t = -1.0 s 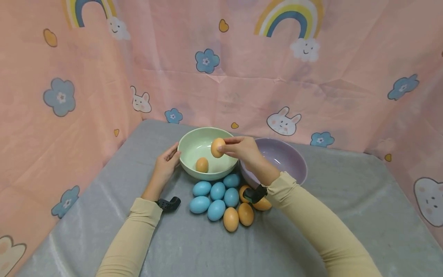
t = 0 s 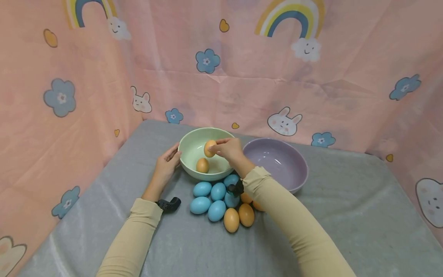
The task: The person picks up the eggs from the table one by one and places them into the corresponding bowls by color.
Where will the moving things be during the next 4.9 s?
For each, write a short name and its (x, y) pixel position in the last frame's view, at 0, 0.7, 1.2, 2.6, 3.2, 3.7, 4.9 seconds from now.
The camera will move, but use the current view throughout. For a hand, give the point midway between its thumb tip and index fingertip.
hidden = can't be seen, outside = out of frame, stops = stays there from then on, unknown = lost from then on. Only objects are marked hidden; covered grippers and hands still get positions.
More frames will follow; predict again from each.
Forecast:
orange egg: (210, 148) (210, 151) (210, 152) (209, 160) stops
right hand: (219, 146) (218, 149) (218, 150) (216, 157) stops

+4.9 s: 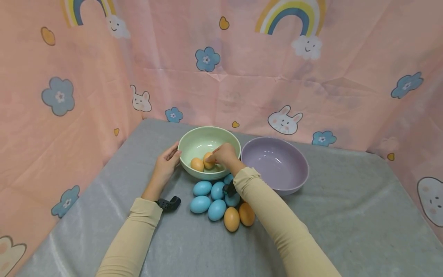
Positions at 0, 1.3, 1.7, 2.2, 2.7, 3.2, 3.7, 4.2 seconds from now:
right hand: (216, 157) (220, 150) (234, 152) (249, 166) (258, 177) (264, 190) (263, 202) (263, 208)

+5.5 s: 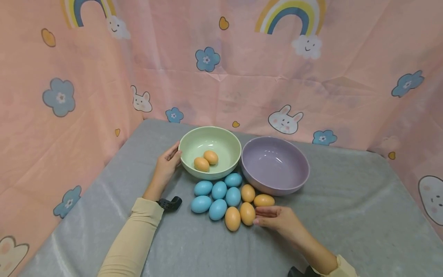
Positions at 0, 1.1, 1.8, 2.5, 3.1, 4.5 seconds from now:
orange egg: (248, 213) (247, 213) (247, 214) (246, 212) (249, 209) (236, 182)
right hand: (259, 214) (257, 213) (255, 212) (253, 211) (255, 207) (244, 181)

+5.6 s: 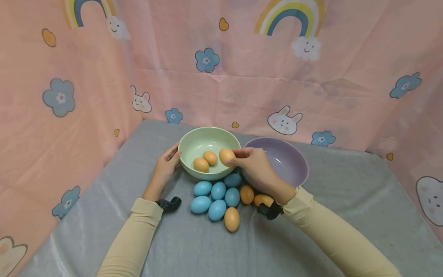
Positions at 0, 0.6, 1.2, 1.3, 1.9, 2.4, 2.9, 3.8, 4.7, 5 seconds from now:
orange egg: (227, 157) (221, 147) (218, 144) (216, 143) (215, 144) (214, 147) (213, 151) (213, 154) (216, 151) (214, 149)
right hand: (234, 156) (229, 146) (225, 144) (224, 143) (223, 144) (222, 147) (222, 149) (222, 154) (223, 146) (228, 151)

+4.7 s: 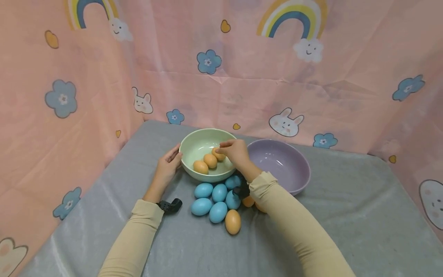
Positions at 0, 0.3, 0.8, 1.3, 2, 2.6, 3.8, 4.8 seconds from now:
orange egg: (233, 222) (233, 222) (233, 222) (233, 222) (233, 222) (233, 221) (233, 221) (235, 203)
right hand: (225, 148) (230, 153) (241, 172) (248, 193) (246, 212) (244, 217) (238, 217) (241, 199)

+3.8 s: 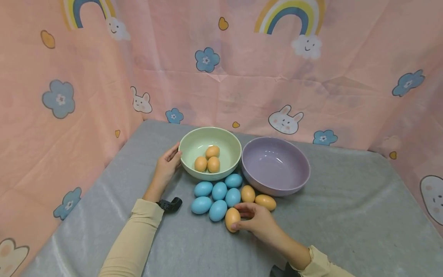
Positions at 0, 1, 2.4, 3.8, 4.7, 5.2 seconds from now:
orange egg: (233, 219) (235, 202) (225, 153) (221, 151) (217, 157) (215, 157)
right hand: (238, 216) (241, 197) (232, 150) (228, 150) (223, 154) (223, 152)

